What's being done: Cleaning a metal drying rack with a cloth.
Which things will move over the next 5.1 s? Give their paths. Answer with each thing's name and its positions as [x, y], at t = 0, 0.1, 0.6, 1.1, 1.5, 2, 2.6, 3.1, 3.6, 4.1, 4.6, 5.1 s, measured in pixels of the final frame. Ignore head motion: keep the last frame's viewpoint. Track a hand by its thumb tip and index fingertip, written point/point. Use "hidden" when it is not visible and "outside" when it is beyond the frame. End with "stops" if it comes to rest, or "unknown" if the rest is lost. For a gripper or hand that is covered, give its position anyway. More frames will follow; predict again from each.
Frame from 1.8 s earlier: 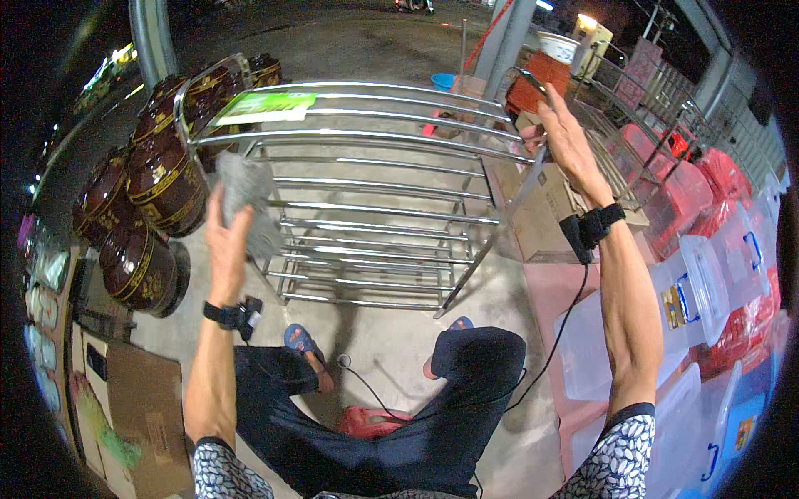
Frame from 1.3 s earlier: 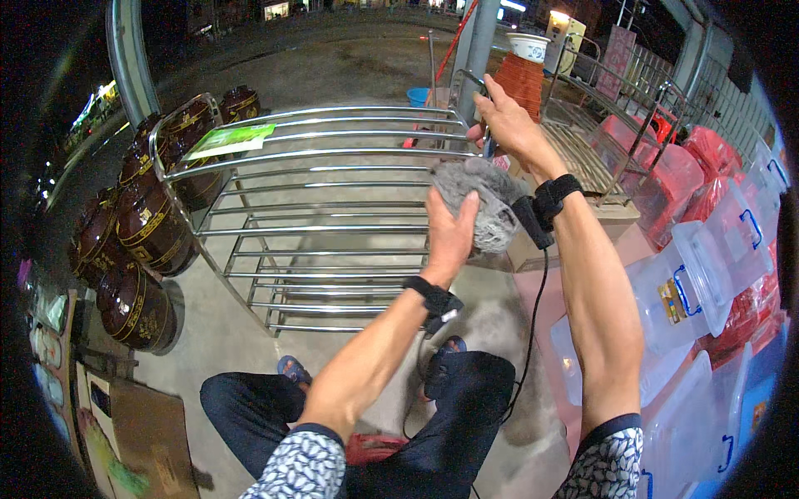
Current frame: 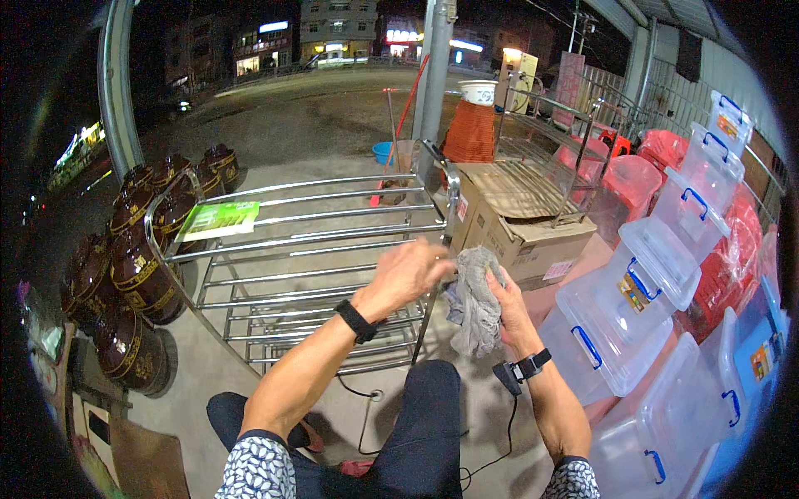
chrome metal drying rack: [312, 262] [312, 262] [312, 256] [307, 256] [304, 246] [316, 234] [310, 247] [323, 236] [344, 238] [343, 236] [342, 229] [332, 235]
gray cleaning cloth: [474, 297] [478, 294] [446, 221] [456, 234] [472, 200] [441, 157] [462, 208] [424, 277] [414, 296] [416, 330] [417, 306] [426, 343]
left hand: [451, 263]/[443, 254] [427, 241]/[421, 226] [403, 233]/[402, 230] [408, 236]/[404, 236] [408, 239]/[405, 236] [408, 247]/[408, 237] [409, 240]/[401, 238] [392, 195]/[383, 195] [374, 150]/[366, 141] [376, 154]/[369, 145] [387, 165]/[380, 160] [396, 205]/[391, 201]
right hand: [489, 269]/[480, 257] [491, 266]/[485, 253] [447, 207]/[471, 184] [457, 208]/[467, 193] [445, 160]/[445, 156] [418, 143]/[416, 136] [458, 204]/[473, 174] [421, 271]/[435, 252] [407, 298]/[424, 279] [410, 325]/[421, 310] [412, 298]/[427, 281] [417, 321]/[433, 309]

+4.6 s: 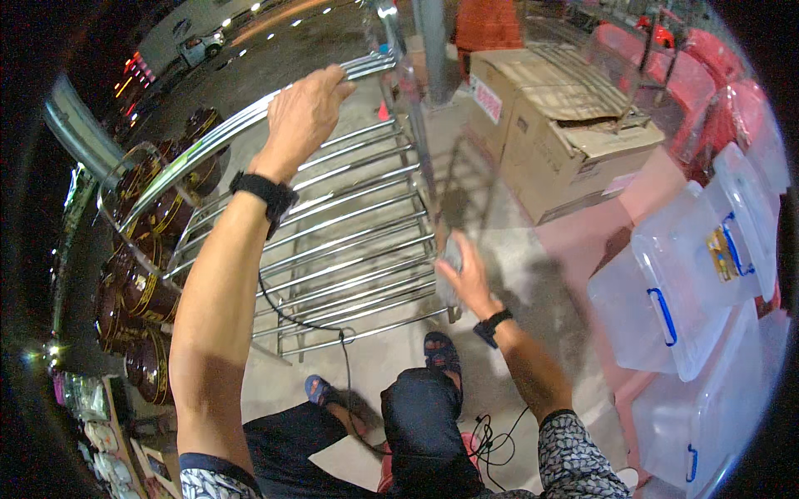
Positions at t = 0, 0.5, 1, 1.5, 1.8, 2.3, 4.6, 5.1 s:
chrome metal drying rack: [306, 206] [272, 246] [250, 274] [275, 253] [259, 273] [249, 260] [262, 320] [305, 283]
gray cleaning cloth: [448, 269] [464, 321] [472, 319] [467, 302] [471, 304] [439, 237] [163, 216] [181, 198]
left hand: [348, 83]/[338, 79] [369, 159]/[357, 155] [370, 224]/[369, 168] [110, 282]/[88, 270] [92, 280]/[78, 272] [102, 297]/[115, 300] [202, 222]/[201, 193] [229, 246]/[238, 223]
right hand: [440, 260]/[457, 231] [449, 298]/[471, 268] [457, 291]/[476, 253] [443, 265]/[483, 219] [447, 267]/[479, 223] [418, 192]/[440, 173] [180, 229]/[140, 178] [184, 207]/[153, 164]

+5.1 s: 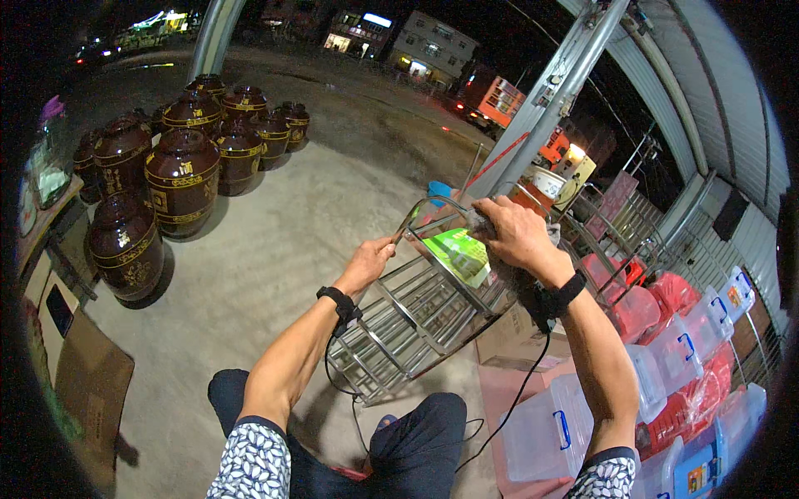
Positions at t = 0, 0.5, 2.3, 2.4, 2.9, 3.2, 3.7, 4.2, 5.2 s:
chrome metal drying rack: [418, 297] [419, 314] [438, 293] [434, 289] [434, 282] [419, 265] [425, 270] [438, 268] [410, 265]
gray cleaning cloth: [484, 228] [468, 214] [489, 341] [482, 341] [483, 314] [520, 301] [443, 231] [499, 252] [484, 252]
left hand: [393, 244]/[397, 237] [391, 261]/[395, 257] [387, 253]/[390, 245] [383, 252]/[386, 247] [379, 257]/[377, 256] [372, 255]/[368, 250] [394, 214]/[397, 216] [416, 215]/[407, 226] [396, 200]/[393, 216]
right hand: [483, 232]/[482, 204] [401, 219]/[394, 206] [485, 336]/[499, 308] [474, 338]/[489, 309] [483, 314]/[495, 291] [525, 281]/[541, 264] [413, 209]/[422, 193] [502, 232]/[511, 213] [502, 221]/[498, 208]

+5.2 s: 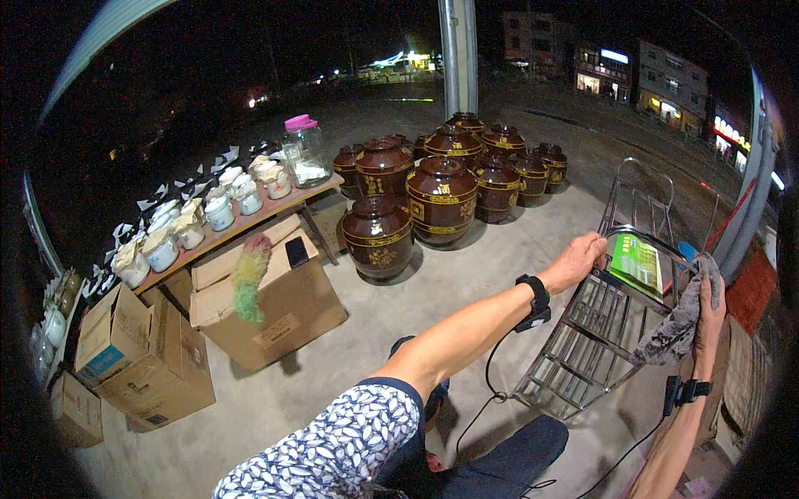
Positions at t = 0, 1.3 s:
chrome metal drying rack: [605, 306] [594, 275]
gray cleaning cloth: [684, 314] [575, 355]
left hand: [603, 237]/[601, 254] [564, 169]/[543, 196]
right hand: [705, 279]/[707, 265] [575, 357]/[599, 342]

